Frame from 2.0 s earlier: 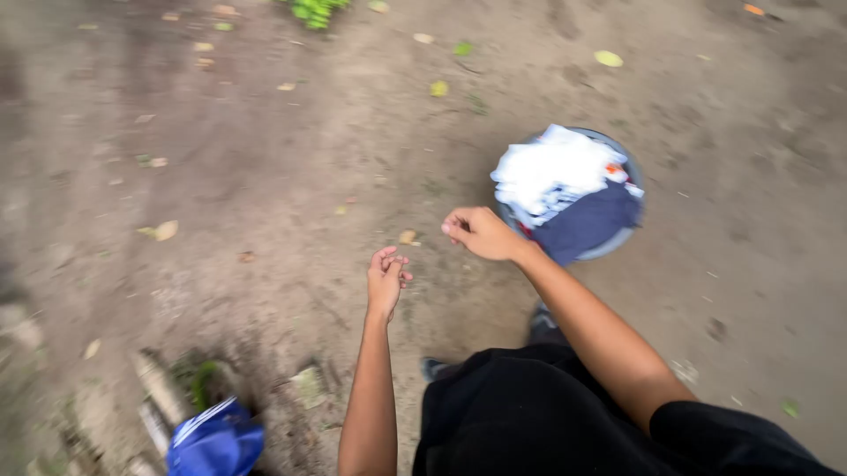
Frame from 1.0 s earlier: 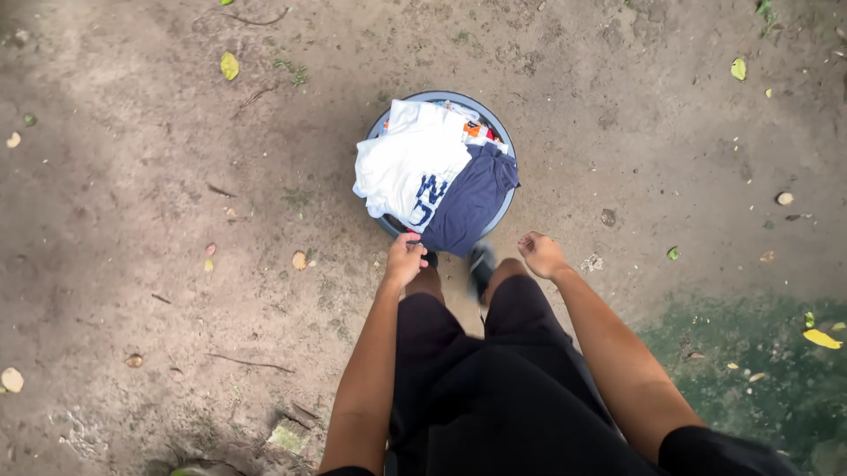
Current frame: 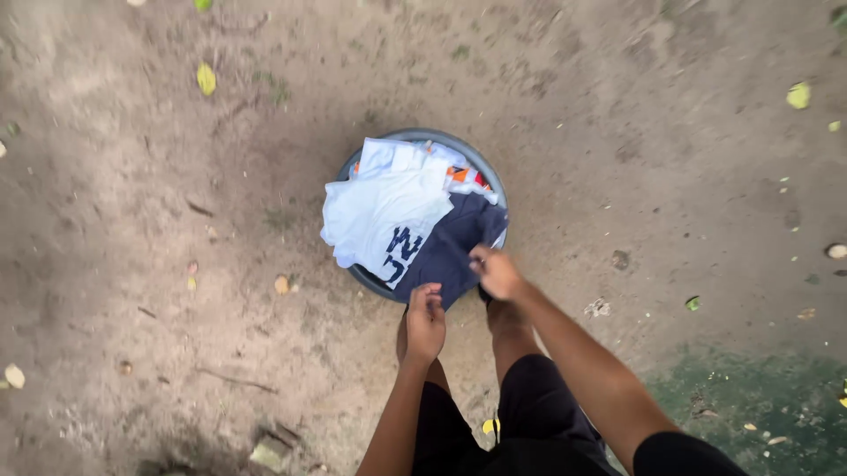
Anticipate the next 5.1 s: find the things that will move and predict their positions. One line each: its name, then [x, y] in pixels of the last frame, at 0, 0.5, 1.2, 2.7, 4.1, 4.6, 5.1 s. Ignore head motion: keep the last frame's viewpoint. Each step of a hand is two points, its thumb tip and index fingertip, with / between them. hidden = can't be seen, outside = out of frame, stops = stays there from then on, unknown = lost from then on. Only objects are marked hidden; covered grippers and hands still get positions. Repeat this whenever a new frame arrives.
navy blue garment: [454, 249] [464, 317] [437, 461] outside [412, 384] outside outside
left hand: [437, 304]/[436, 287] [435, 349]/[430, 335] outside outside/[279, 472] [335, 377]/[377, 370] outside outside
right hand: [474, 264]/[473, 256] [441, 351]/[442, 336] [646, 309]/[613, 298] outside [424, 402]/[433, 361] [371, 384]/[358, 340] [417, 389]/[391, 361]

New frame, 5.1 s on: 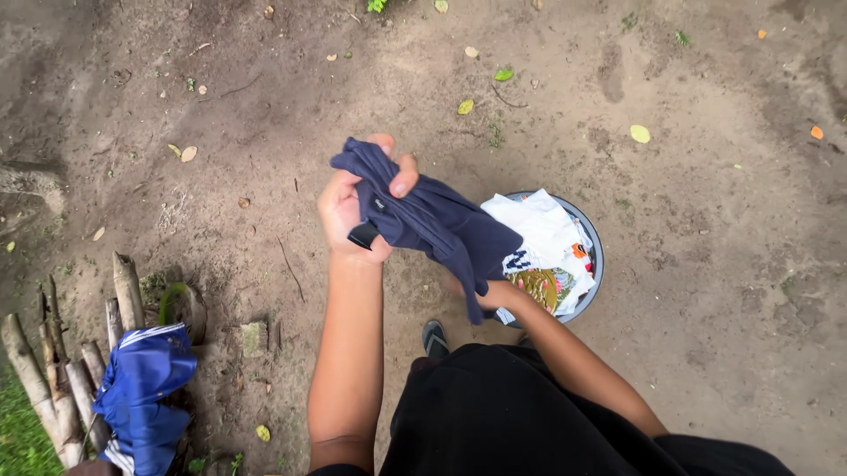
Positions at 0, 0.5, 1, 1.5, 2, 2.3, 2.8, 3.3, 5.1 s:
navy blue garment: [434, 222] [382, 227] [413, 256] [408, 245] [429, 213] [426, 209] [419, 234] [432, 232] [414, 237]
left hand: [358, 162]/[384, 151] [358, 169]/[385, 157] [391, 213]/[431, 198] [377, 145]/[378, 142] [368, 225]/[358, 237] [416, 271]/[401, 279] [394, 273]/[391, 286] [380, 197]/[386, 178] [373, 195]/[390, 204]
right hand: [453, 289]/[447, 271] [389, 241]/[389, 191] [404, 225]/[403, 205] [426, 297]/[417, 252] [464, 222]/[459, 202] [457, 183]/[445, 156] [448, 199]/[453, 179] [454, 262]/[455, 246] unknown

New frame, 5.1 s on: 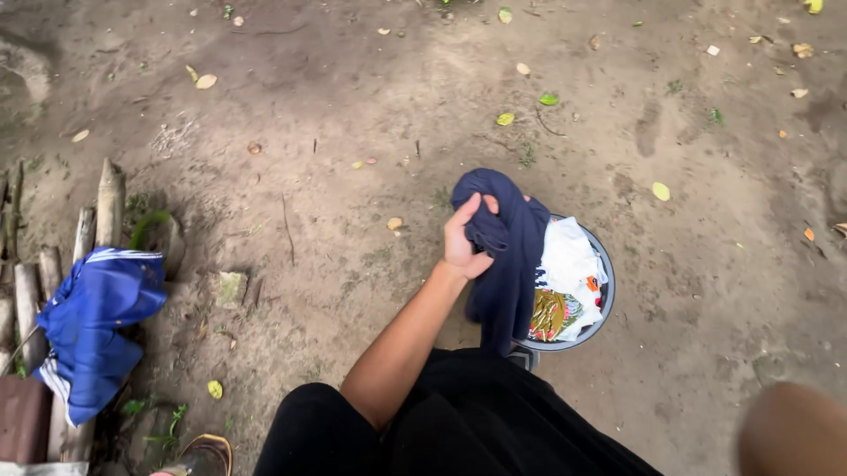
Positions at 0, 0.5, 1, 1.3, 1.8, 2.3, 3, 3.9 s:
navy blue garment: [506, 245] [502, 221] [511, 245] [497, 237] [542, 230] [564, 236] [588, 257] [524, 239]
left hand: [473, 192]/[490, 206] [469, 186]/[487, 203] [493, 196]/[502, 219] [452, 184]/[455, 186] [502, 286]/[486, 291] [503, 254]/[487, 257] [579, 198]/[599, 181] [515, 293]/[499, 302]

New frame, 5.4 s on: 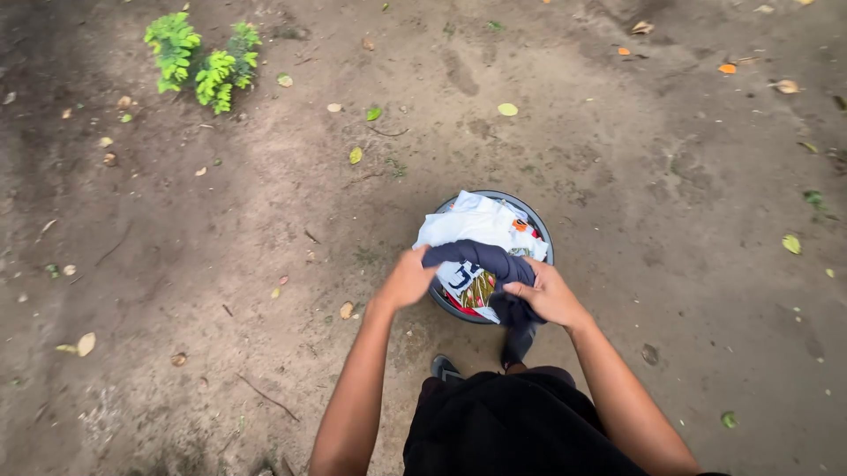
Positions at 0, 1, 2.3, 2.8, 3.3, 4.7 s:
navy blue garment: [490, 260] [501, 242] [540, 278] [525, 257] [542, 233] [495, 256]
left hand: [440, 264]/[439, 250] [465, 209]/[463, 194] [491, 267]/[486, 273] [556, 208]/[560, 198] [490, 221]/[474, 215] [489, 193]/[493, 184]
right hand: [504, 289]/[501, 271] [493, 279]/[498, 269] [550, 301]/[564, 284] [493, 295]/[500, 267] [546, 255]/[543, 246] [478, 292]/[479, 265]

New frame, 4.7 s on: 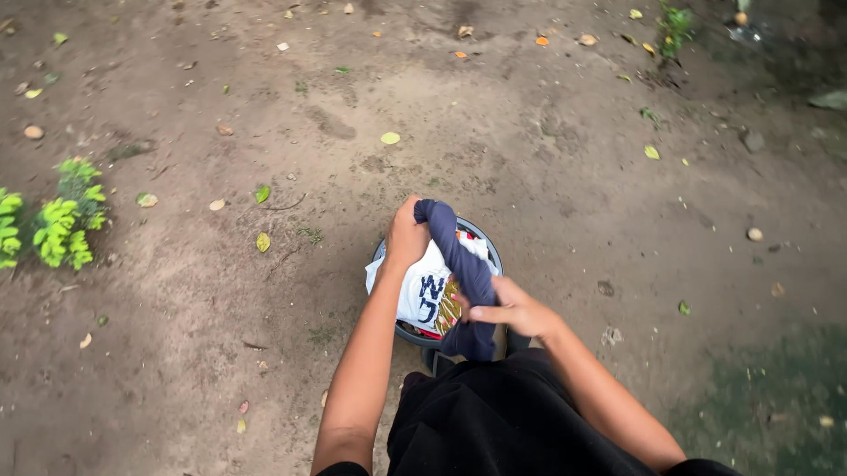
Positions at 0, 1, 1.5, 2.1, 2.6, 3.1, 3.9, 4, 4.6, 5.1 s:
navy blue garment: [467, 271] [488, 242] [477, 257] [504, 191] [494, 232] [485, 282] [420, 374] [441, 395] [418, 374] [456, 394]
left hand: [430, 217]/[430, 207] [432, 270]/[430, 274] [460, 195]/[465, 190] [460, 215]/[454, 213] [528, 273]/[523, 278] [420, 295]/[415, 287] [469, 426]/[469, 433] [502, 436]/[503, 440] [423, 422]/[417, 424] [468, 410]/[456, 363]
right hand: [473, 313]/[459, 287] [505, 260]/[513, 244] [484, 286]/[463, 276] [527, 205]/[518, 192] [499, 215]/[487, 205] [519, 313]/[507, 311] [429, 354]/[413, 342] [426, 361]/[409, 350] [442, 382]/[440, 356] [457, 396]/[429, 389]

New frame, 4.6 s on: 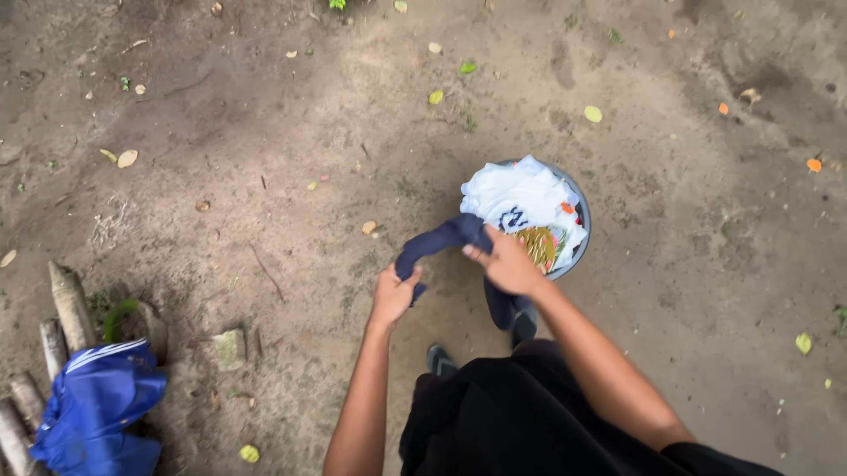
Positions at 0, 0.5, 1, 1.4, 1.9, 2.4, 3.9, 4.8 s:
navy blue garment: [454, 235] [470, 257] [466, 246] [435, 241] [435, 250] [445, 227] [489, 244] [547, 256]
left hand: [422, 268]/[415, 268] [467, 271]/[499, 226] [426, 188]/[429, 188] [362, 184]/[362, 174] [364, 195]/[362, 181] [377, 239]/[363, 233] [433, 201]/[431, 187] [590, 295]/[582, 298]
right hand: [466, 248]/[481, 237] [465, 265]/[453, 244] [487, 295]/[470, 270] [501, 291]/[484, 283] [489, 306]/[491, 297] [523, 230]/[517, 206] [521, 308]/[522, 304] [505, 192]/[497, 178]

